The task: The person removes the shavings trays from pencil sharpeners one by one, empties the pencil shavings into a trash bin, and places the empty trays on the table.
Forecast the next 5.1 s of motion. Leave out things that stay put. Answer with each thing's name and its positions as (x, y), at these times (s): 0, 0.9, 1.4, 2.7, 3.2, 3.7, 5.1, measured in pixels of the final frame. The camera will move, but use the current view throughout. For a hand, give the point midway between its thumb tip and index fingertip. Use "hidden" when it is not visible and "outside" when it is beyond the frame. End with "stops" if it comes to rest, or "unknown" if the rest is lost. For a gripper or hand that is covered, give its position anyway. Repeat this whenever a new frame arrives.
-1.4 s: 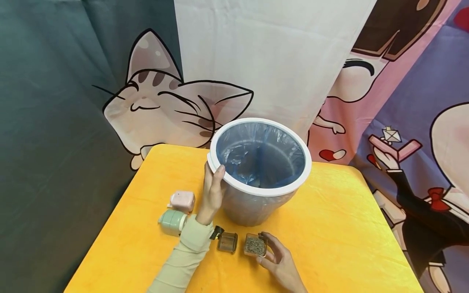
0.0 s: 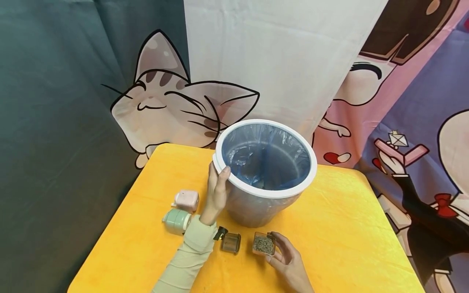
clear plastic shavings tray: (264, 244) (266, 243) (269, 242) (280, 239) (285, 238) (287, 238) (296, 231)
right hand: (270, 247) (272, 245) (275, 244) (288, 241) (292, 242) (295, 240) (305, 233)

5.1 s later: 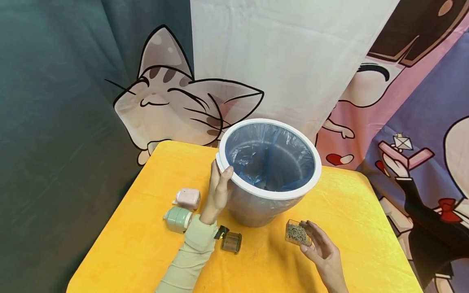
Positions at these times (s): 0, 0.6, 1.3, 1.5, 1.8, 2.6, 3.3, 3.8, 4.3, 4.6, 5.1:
clear plastic shavings tray: (298, 233) (305, 225) (310, 219) (312, 216) (315, 212) (319, 206) (321, 204) (324, 196) (318, 180) (313, 168) (307, 162)
right hand: (307, 235) (315, 229) (321, 221) (323, 218) (327, 216) (334, 209) (337, 206) (340, 198) (332, 183) (326, 172) (317, 166)

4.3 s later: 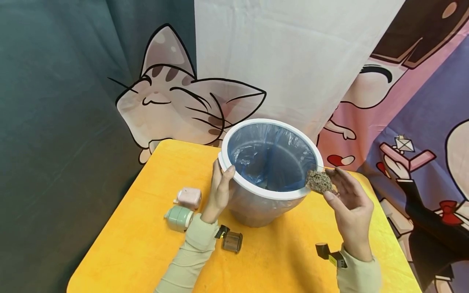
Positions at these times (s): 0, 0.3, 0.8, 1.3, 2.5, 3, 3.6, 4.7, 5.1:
clear plastic shavings tray: (321, 181) (316, 169) (310, 162) (304, 160) (300, 159) (297, 160) (297, 161) (295, 158) (295, 157)
right hand: (334, 184) (328, 173) (320, 167) (311, 164) (301, 164) (300, 164) (299, 166) (297, 166) (295, 166)

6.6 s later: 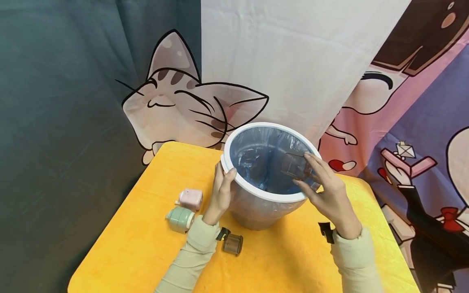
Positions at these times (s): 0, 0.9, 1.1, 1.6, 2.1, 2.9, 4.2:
clear plastic shavings tray: (296, 165) (302, 163) (304, 163) (308, 166) (314, 169) (330, 173) (342, 184)
right hand: (300, 172) (309, 171) (312, 170) (318, 172) (325, 173) (343, 177) (357, 188)

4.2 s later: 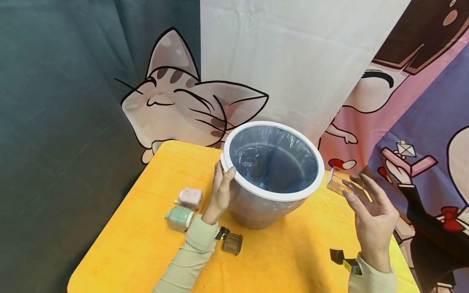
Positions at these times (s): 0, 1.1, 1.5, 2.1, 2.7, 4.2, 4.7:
clear plastic shavings tray: (342, 183) (339, 198) (337, 201) (328, 209) (316, 217) (272, 245) (264, 247)
right hand: (358, 188) (352, 203) (350, 205) (340, 214) (326, 221) (278, 247) (269, 252)

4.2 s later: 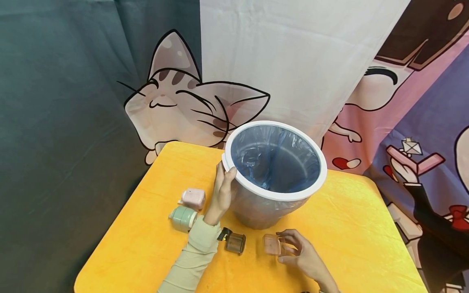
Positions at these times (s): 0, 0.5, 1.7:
clear plastic shavings tray: (275, 245) (267, 248) (261, 246)
right hand: (280, 248) (272, 252) (266, 250)

